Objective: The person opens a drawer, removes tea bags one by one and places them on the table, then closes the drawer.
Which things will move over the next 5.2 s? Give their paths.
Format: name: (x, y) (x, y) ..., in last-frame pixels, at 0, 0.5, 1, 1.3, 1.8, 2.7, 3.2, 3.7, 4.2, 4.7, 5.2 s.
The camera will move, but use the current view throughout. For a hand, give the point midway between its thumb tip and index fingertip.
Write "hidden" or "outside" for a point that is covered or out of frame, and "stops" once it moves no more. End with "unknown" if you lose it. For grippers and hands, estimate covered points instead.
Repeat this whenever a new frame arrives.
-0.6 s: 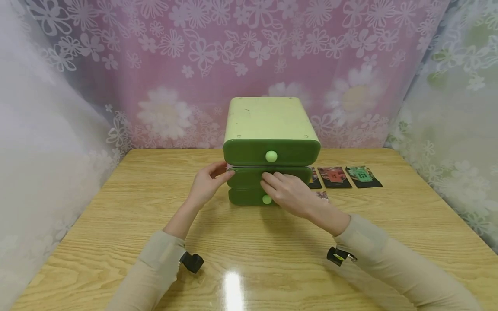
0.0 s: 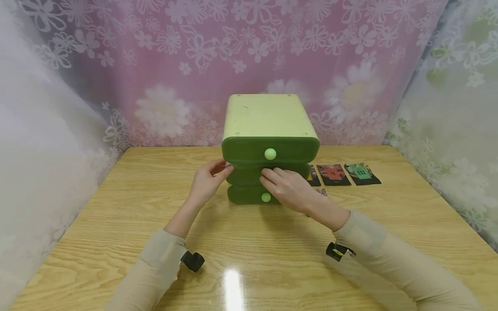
green drawer with round knob: (265, 195) (265, 195) (265, 195) (266, 194) (266, 194) (265, 197) (266, 200) (267, 205) (268, 211) (269, 215) (268, 221)
right hand: (270, 181) (266, 184) (269, 199) (270, 195) (266, 198) (266, 201) (266, 207) (267, 216) (268, 225) (268, 232) (265, 246)

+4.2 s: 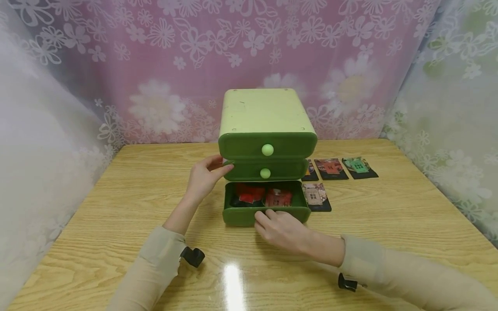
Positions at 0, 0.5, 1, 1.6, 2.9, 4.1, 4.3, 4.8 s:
green drawer with round knob: (266, 207) (267, 212) (267, 218) (267, 222) (268, 227) stops
right hand: (266, 222) (267, 229) (263, 243) (266, 254) (264, 266) (277, 202) (275, 204) (267, 206)

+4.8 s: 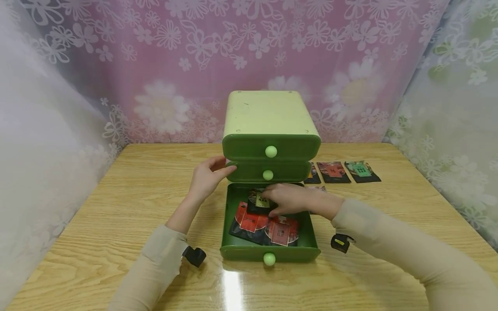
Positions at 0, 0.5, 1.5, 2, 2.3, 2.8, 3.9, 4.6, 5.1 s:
yellow-green and black tea bag: (262, 202) (262, 201) (276, 198) (294, 196) (325, 184) (346, 179) (345, 197) stops
right hand: (270, 207) (269, 207) (287, 197) (311, 193) (340, 184) (360, 179) (359, 202) (356, 207) (354, 209)

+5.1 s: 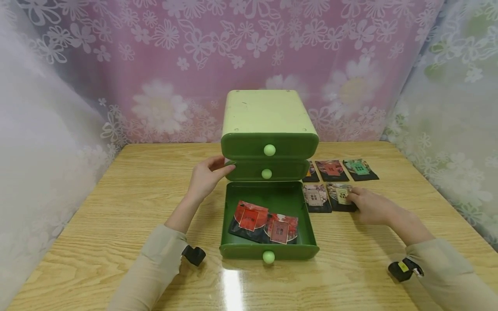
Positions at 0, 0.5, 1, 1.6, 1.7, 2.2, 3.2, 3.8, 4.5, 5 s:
pinkish-red and black tea bag: (282, 229) (282, 229) (282, 229) (282, 229) (282, 229) (281, 230) (278, 226) (285, 223) (328, 190) (373, 188)
right hand: (352, 207) (343, 200) (316, 196) (285, 208) (283, 210) (281, 217) (286, 219) (295, 214) (340, 180) (385, 177)

